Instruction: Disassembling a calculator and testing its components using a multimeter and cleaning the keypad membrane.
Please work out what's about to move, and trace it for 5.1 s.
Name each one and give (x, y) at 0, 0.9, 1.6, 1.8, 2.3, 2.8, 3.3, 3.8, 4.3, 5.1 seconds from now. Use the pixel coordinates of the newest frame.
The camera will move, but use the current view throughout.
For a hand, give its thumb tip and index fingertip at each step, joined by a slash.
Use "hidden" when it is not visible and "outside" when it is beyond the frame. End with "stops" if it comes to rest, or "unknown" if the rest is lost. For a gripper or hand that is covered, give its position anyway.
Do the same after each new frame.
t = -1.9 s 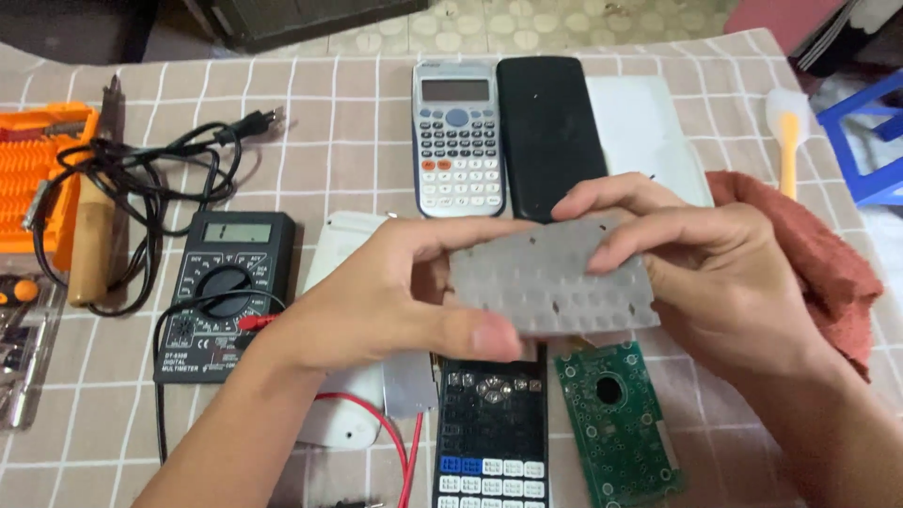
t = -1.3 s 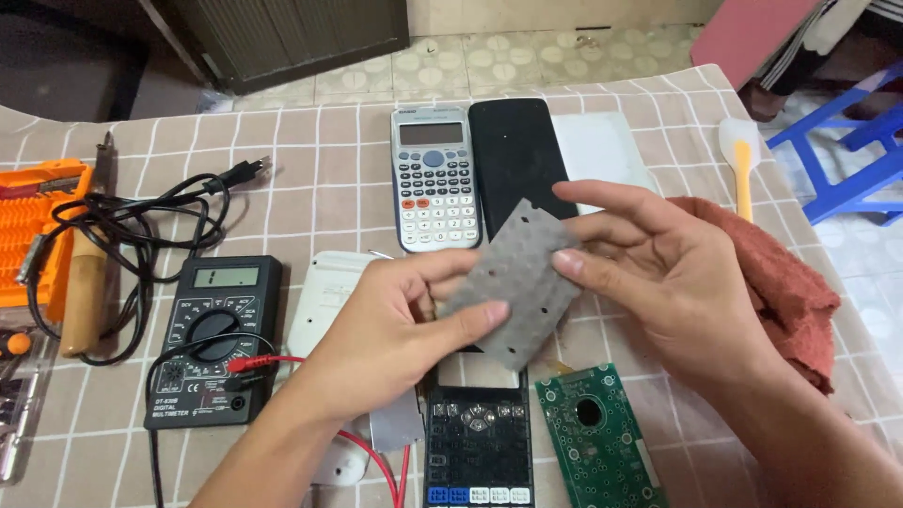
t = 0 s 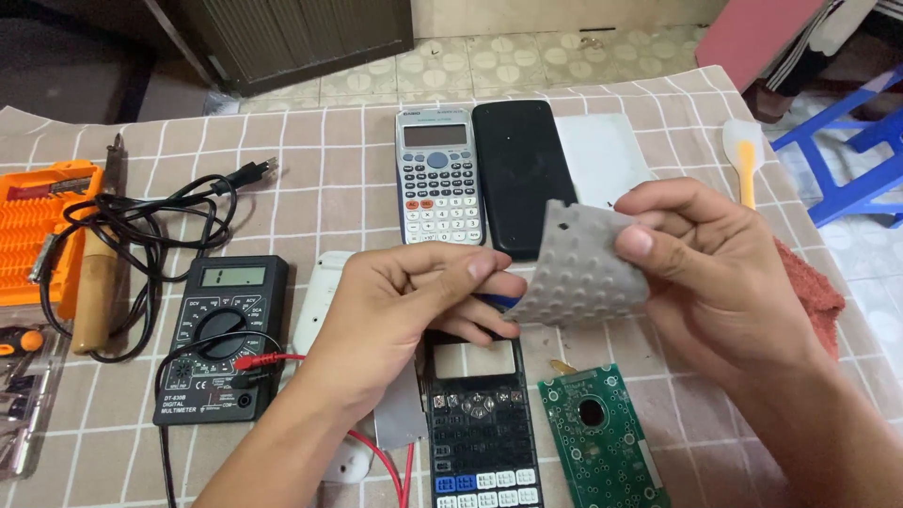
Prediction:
gray rubber keypad membrane: (581, 268) (553, 302) (554, 326) (564, 324) (552, 299) (559, 313) (566, 310) (536, 324) (527, 333) (527, 330)
left hand: (487, 263)/(510, 261) (512, 284)/(544, 308) (517, 306)/(545, 303) (534, 343)/(564, 294) (529, 334)/(510, 285) (522, 346)/(539, 288) (510, 346)/(551, 283) (515, 314)/(531, 274) (509, 306)/(527, 278) (510, 309)/(524, 276)
right hand: (627, 238)/(624, 209) (597, 235)/(579, 213) (584, 260)/(578, 231) (587, 252)/(585, 225) (606, 237)/(600, 210) (598, 240)/(593, 211) (596, 237)/(593, 211) (559, 274)/(555, 249) (553, 280)/(548, 258) (553, 276)/(543, 258)

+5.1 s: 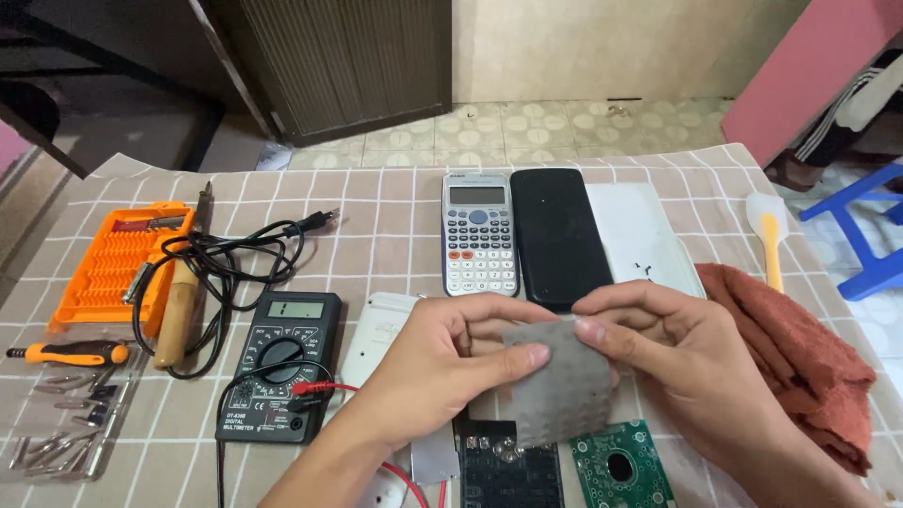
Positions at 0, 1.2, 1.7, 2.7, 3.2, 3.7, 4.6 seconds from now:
gray rubber keypad membrane: (559, 378) (522, 349) (512, 349) (494, 322) (484, 307) (458, 302) (482, 324)
rust-red cloth: (793, 358) (793, 358) (775, 378) (484, 350) (504, 374) (501, 372) (540, 354)
left hand: (545, 356)/(558, 327) (524, 315)/(540, 308) (515, 305)/(541, 311) (467, 266)/(528, 284) (527, 317)/(550, 315) (534, 315)/(523, 316) (526, 312)/(521, 275)
right hand: (584, 329)/(574, 312) (680, 256)/(685, 251) (707, 285)/(736, 260) (466, 392)/(472, 346) (524, 333)/(512, 277) (522, 327)/(511, 284) (559, 288)/(554, 262)

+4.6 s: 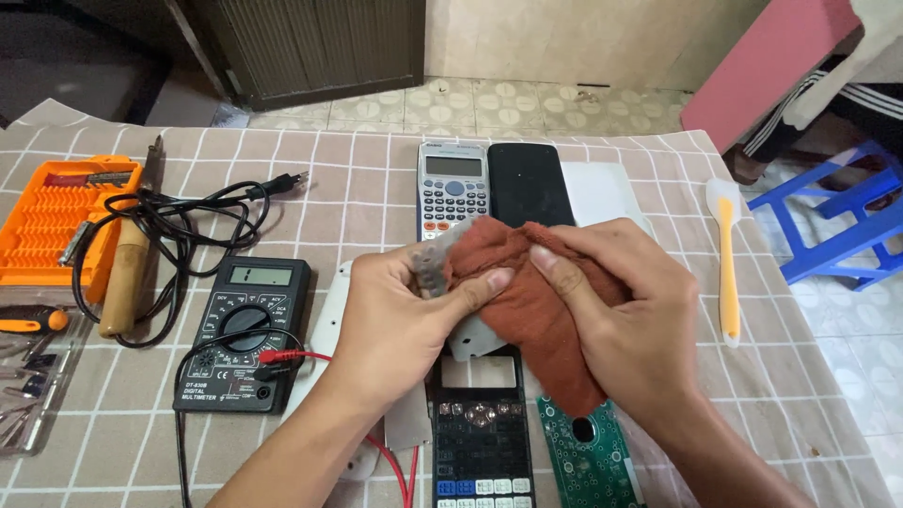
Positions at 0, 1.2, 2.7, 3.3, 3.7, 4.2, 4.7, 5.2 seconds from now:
gray rubber keypad membrane: (463, 289) (485, 276) (436, 260) (451, 269) (515, 247) (548, 284) (564, 332) (555, 322)
rust-red cloth: (536, 303) (635, 239) (518, 334) (521, 337) (571, 329) (572, 375) (757, 443) (759, 334)
left hand: (507, 277)/(502, 242) (468, 249)/(494, 259) (488, 253)/(509, 294) (531, 283)/(497, 300) (500, 265)/(543, 257) (503, 270)/(549, 267) (511, 283)/(516, 270) (531, 316)/(548, 297)
right hand: (540, 254)/(536, 229) (706, 188)/(688, 175) (552, 268)/(534, 281) (579, 261)/(575, 258) (686, 234)/(669, 242) (684, 235)/(656, 234) (628, 492)/(618, 473) (654, 317)/(630, 315)

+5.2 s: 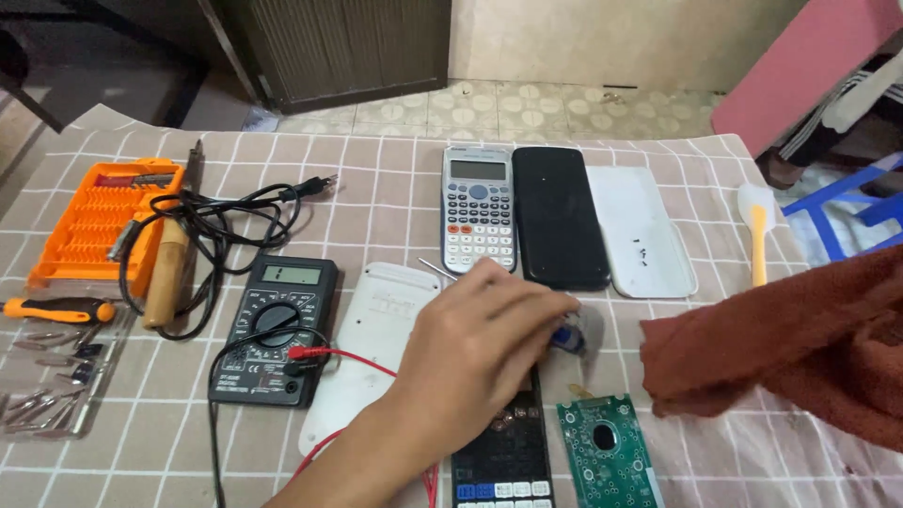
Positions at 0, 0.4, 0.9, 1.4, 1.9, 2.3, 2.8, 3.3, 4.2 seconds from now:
gray rubber keypad membrane: (581, 330) (541, 340) (557, 338) (548, 331) (542, 329) (553, 334) (549, 300) (520, 276) (511, 330)
rust-red cloth: (790, 346) (772, 309) (621, 369) (623, 371) (605, 378) (616, 378) (603, 381) (616, 314) (581, 343)
left hand: (557, 324)/(574, 305) (539, 300)/(537, 278) (541, 294)/(531, 267) (531, 284)/(532, 276) (530, 285)/(535, 277) (530, 286)/(536, 278) (572, 330)/(547, 258) (489, 257)/(522, 249) (542, 302)/(556, 280)
right hand: (679, 325)/(653, 323) (710, 313)/(654, 341) (560, 302)/(547, 251) (546, 300)/(546, 275) (542, 314)/(531, 262) (539, 304)/(532, 260) (557, 288)/(572, 214) (634, 234)/(651, 195) (564, 286)/(553, 262)

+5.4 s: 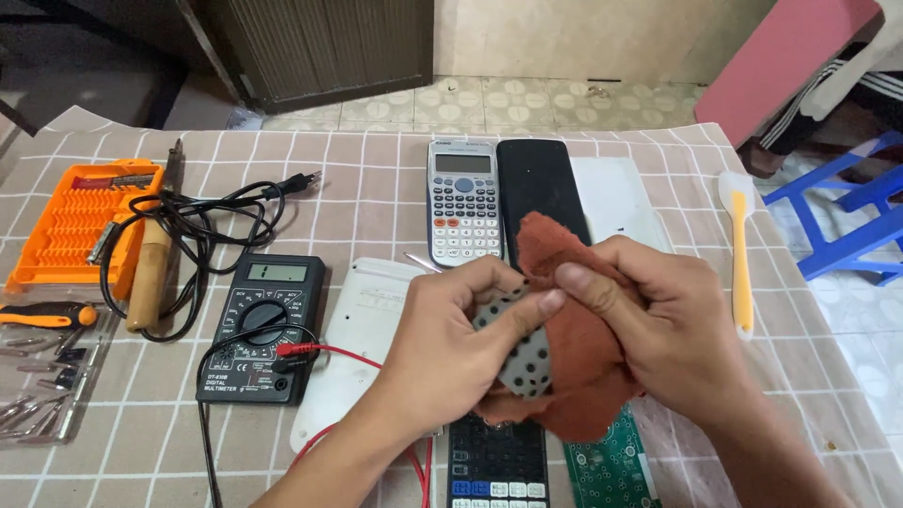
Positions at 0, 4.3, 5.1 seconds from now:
gray rubber keypad membrane: (519, 346) (479, 364) (487, 336)
left hand: (555, 295)/(530, 319) (504, 343)/(449, 349) (512, 320)/(447, 330)

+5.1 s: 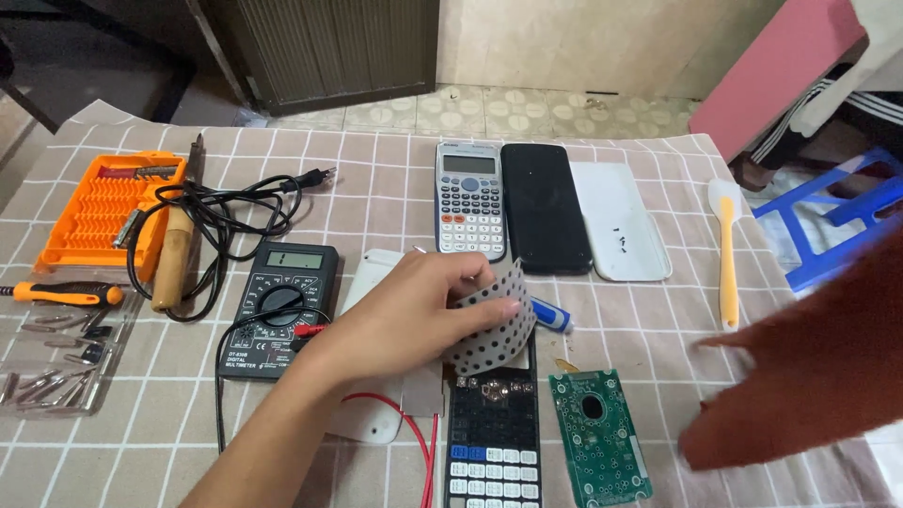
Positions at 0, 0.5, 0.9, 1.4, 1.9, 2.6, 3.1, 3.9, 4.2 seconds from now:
gray rubber keypad membrane: (495, 319) (510, 264) (516, 268) (510, 283) (532, 288) (541, 265) (520, 292) (506, 314) (512, 313)
rust-red cloth: hidden (642, 329) (678, 338) (679, 347) (667, 347) (651, 347) stops
left hand: (518, 306)/(459, 312) (492, 259)/(505, 227) (501, 258)/(508, 239) (523, 271)/(524, 259) (529, 290)/(544, 255) (499, 297)/(528, 246) (517, 268)/(526, 256) (524, 255)/(502, 286) (520, 256)/(524, 281)

